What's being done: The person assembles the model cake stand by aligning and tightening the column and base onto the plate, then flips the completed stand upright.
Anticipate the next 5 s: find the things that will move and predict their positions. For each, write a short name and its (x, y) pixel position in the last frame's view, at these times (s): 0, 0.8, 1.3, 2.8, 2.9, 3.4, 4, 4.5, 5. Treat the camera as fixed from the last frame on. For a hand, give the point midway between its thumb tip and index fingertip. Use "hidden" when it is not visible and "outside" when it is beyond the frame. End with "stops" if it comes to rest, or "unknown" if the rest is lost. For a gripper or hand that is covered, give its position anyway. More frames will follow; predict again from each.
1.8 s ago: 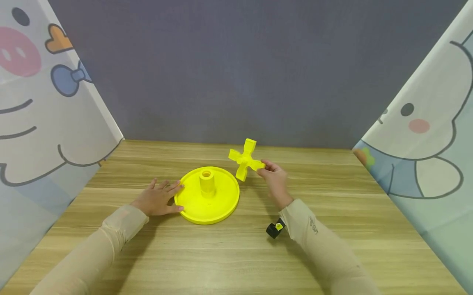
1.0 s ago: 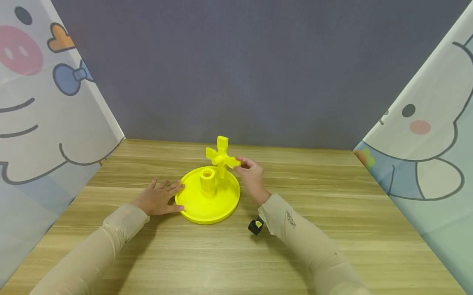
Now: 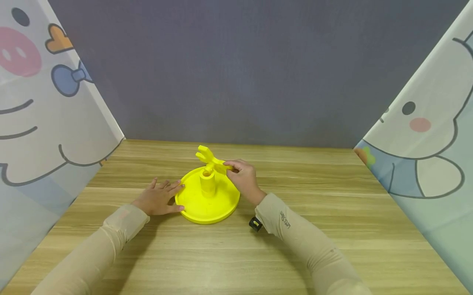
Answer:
yellow cross-shaped base: (211, 161) (208, 162) (207, 163) (207, 167) stops
right hand: (224, 169) (221, 171) (220, 174) (216, 177) (217, 178) (217, 182) (217, 186) (212, 188) (221, 156)

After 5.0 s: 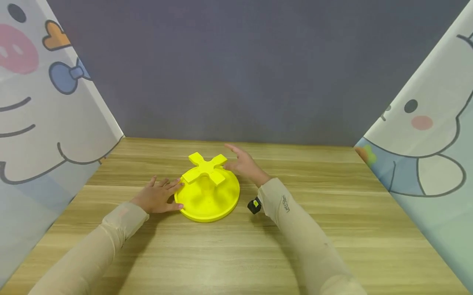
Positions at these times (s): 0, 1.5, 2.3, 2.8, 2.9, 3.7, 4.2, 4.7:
right hand: (221, 155) (214, 170) (213, 181) (215, 162) (213, 163) (213, 171) (211, 177) (215, 163)

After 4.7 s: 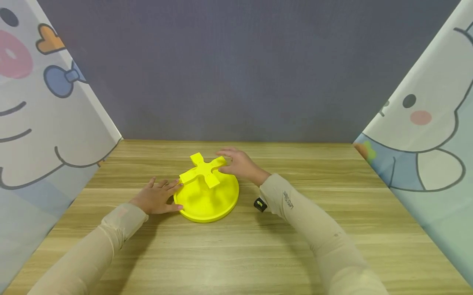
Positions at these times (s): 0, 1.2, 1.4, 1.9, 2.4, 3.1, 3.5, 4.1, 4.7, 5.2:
right hand: (214, 163) (213, 184) (211, 183) (211, 166) (212, 171) (209, 182) (216, 171) (219, 178) stops

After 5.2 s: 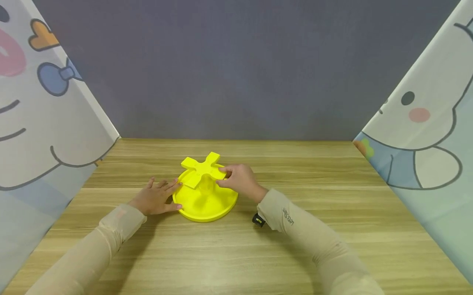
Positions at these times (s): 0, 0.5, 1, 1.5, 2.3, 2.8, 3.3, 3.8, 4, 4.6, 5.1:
left hand: (177, 198) (177, 198) (173, 186) (164, 182) (167, 186) (171, 187) (172, 190) (175, 193) (174, 194) stops
right hand: (215, 179) (214, 180) (229, 165) (235, 181) (232, 187) (231, 185) (230, 186) (231, 186) (231, 186) stops

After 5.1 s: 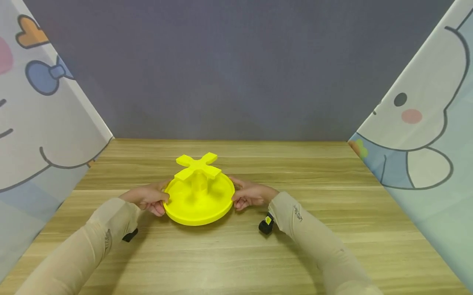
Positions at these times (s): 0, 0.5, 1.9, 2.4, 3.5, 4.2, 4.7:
yellow cross-shaped base: (197, 166) (196, 166) (197, 145) (200, 142) (202, 139) hidden hidden
round yellow plate with column: (199, 197) (197, 199) (197, 179) (198, 174) (200, 169) (204, 175) (207, 177)
left hand: (167, 197) (163, 197) (152, 179) (159, 176) (164, 165) (167, 162) (171, 160)
right hand: (228, 190) (231, 196) (228, 182) (229, 179) (230, 167) (235, 164) (240, 161)

